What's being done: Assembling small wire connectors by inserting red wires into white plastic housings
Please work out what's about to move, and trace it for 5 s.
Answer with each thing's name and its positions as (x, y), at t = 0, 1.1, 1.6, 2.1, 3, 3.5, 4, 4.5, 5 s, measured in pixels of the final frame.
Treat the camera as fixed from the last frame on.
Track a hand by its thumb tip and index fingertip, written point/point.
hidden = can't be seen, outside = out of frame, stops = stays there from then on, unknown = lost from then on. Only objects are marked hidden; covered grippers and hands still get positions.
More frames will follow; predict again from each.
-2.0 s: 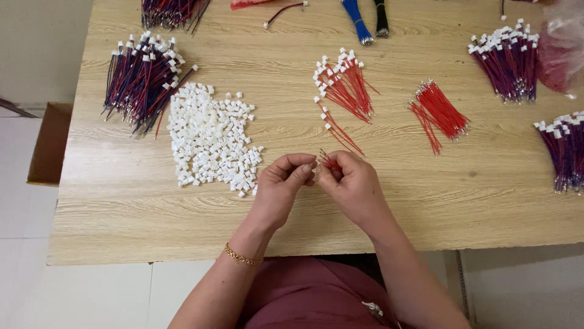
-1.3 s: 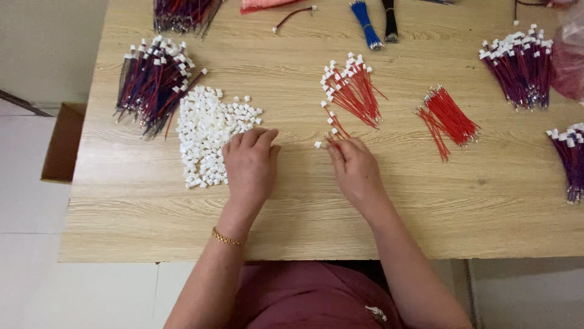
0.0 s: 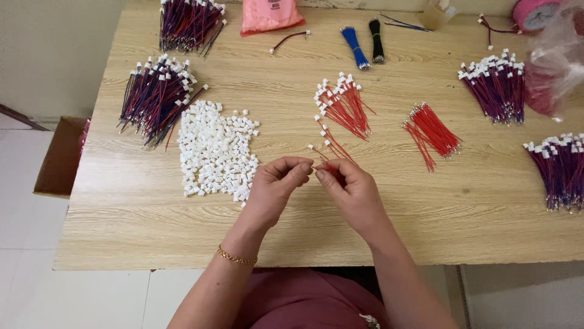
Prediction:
small bunch of red wires: (332, 171) (333, 172) (330, 175) (327, 175) (327, 174) (331, 158) (337, 153) (332, 173) (340, 168)
white plastic housing: (311, 167) (307, 171) (311, 172) (312, 174) (309, 169) (314, 156) (314, 151) stops
left hand: (309, 166)/(310, 161) (304, 173)/(308, 165) (308, 173)/(310, 165) (307, 173)/(310, 166) (304, 172)/(307, 162) (265, 144)/(264, 129) (280, 147)/(284, 140) (312, 170)/(315, 160) (308, 167)/(314, 156)
right hand: (320, 170)/(318, 170) (322, 175)/(325, 172) (322, 176)/(324, 176) (319, 175)/(322, 177) (315, 173)/(318, 171) (325, 159)/(326, 157) (338, 164)/(336, 158) (323, 173)/(323, 176) (329, 172)/(329, 169)

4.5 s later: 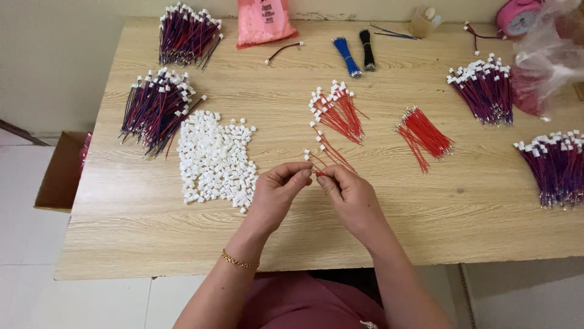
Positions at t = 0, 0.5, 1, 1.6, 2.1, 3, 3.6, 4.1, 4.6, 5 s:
small bunch of red wires: (327, 175) (334, 171) (331, 174) (327, 175) (329, 169) (335, 150) (327, 167) (332, 166) (333, 171) (333, 173)
white plastic housing: (311, 170) (308, 169) (309, 171) (309, 174) (313, 167) (309, 158) stops
left hand: (308, 173)/(311, 164) (304, 171)/(309, 161) (306, 174)/(309, 163) (303, 174)/(308, 165) (309, 170)/(314, 162) (275, 127)/(279, 121) (318, 168)/(316, 159) (310, 168)/(309, 158) stops
right hand: (318, 176)/(318, 179) (324, 174)/(323, 172) (323, 175)/(324, 173) (316, 175)/(319, 176) (318, 169)/(320, 167) (337, 149)/(333, 141) (319, 170)/(319, 169) (321, 170)/(320, 169) (324, 174)/(326, 172) (322, 174)/(327, 173)

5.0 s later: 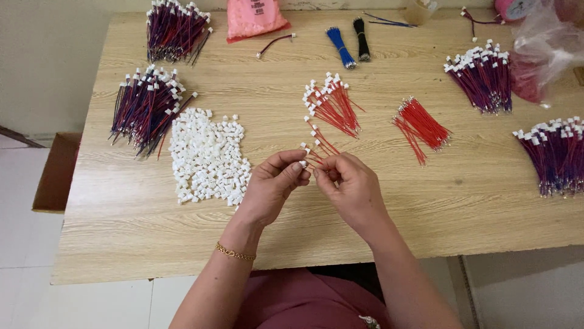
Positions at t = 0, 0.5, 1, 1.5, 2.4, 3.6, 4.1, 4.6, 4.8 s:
small bunch of red wires: (327, 169) (322, 169) (317, 165) (323, 145) (312, 166) (320, 170) stops
left hand: (300, 165)/(303, 155) (300, 164)/(305, 157) (300, 163)/(303, 157) (248, 159)/(250, 150) (301, 166)/(301, 158) (285, 156)/(297, 159) (287, 157)/(296, 161) (289, 158)/(296, 161) (293, 158)/(296, 162)
right hand: (316, 171)/(321, 170) (312, 168)/(315, 168) (308, 165)/(311, 164) (325, 150)/(322, 148) (308, 171)/(308, 169) (310, 169)/(309, 170) stops

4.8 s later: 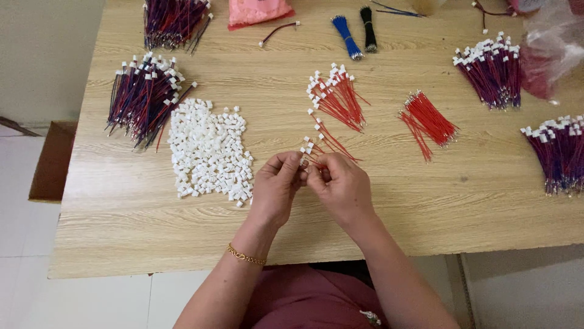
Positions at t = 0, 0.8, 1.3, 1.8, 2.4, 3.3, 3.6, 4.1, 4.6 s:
small bunch of red wires: (322, 169) (322, 147) (324, 156) (322, 165) (322, 164) (324, 169) (322, 171) (325, 162) (329, 153)
white plastic housing: (304, 163) (303, 151) (301, 152) hidden hidden hidden hidden hidden hidden
left hand: (296, 153)/(299, 157) (261, 158)/(259, 151) (266, 153)/(265, 153) (304, 158)/(306, 153) (300, 155)/(306, 154) (298, 156)/(303, 154) (301, 158)/(305, 155) (266, 157)/(261, 147) (253, 155)/(249, 156)
right hand: (313, 166)/(317, 165) (322, 147)/(318, 145) (321, 155)/(318, 149) (312, 165)/(311, 161) (314, 162)/(314, 161) (316, 168)/(318, 170) (315, 167)/(318, 169) (320, 152)/(316, 150) (328, 154)/(329, 146)

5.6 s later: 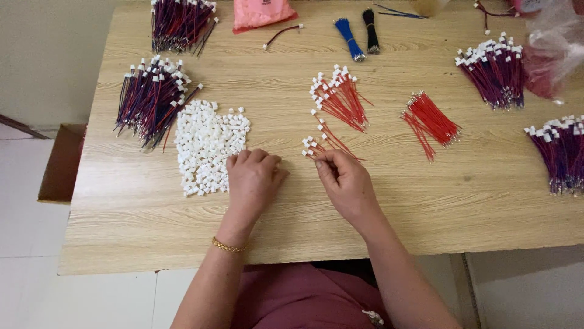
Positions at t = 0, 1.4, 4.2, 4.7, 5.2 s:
small bunch of red wires: (323, 160) (322, 172) hidden hidden hidden
bunch of red wires: (422, 128) (422, 128) (407, 133) (407, 135) (404, 139)
left hand: (282, 171)/(279, 163) (301, 158)/(304, 164) unknown
right hand: (318, 161)/(316, 158) (315, 170)/(317, 175) (406, 138)/(417, 135) (405, 146)/(419, 131) (402, 144)/(416, 136)

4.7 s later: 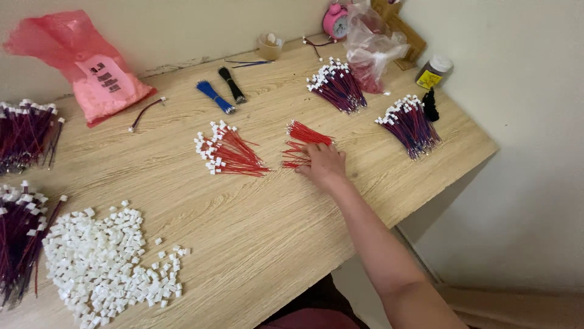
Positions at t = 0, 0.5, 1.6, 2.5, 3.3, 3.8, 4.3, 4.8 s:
bunch of red wires: (298, 156) (297, 161) (302, 151) hidden (229, 215) (229, 222) stops
white plastic housing: hidden hidden hidden hidden (169, 230) (215, 233) (212, 232) (210, 233)
right hand: (298, 168)/(304, 151) (295, 169)/(303, 157) (305, 159)/(307, 158) (243, 232)/(236, 231) (218, 224)/(216, 225) (216, 225)/(219, 228) (211, 232)/(215, 234) (213, 236)/(210, 226)

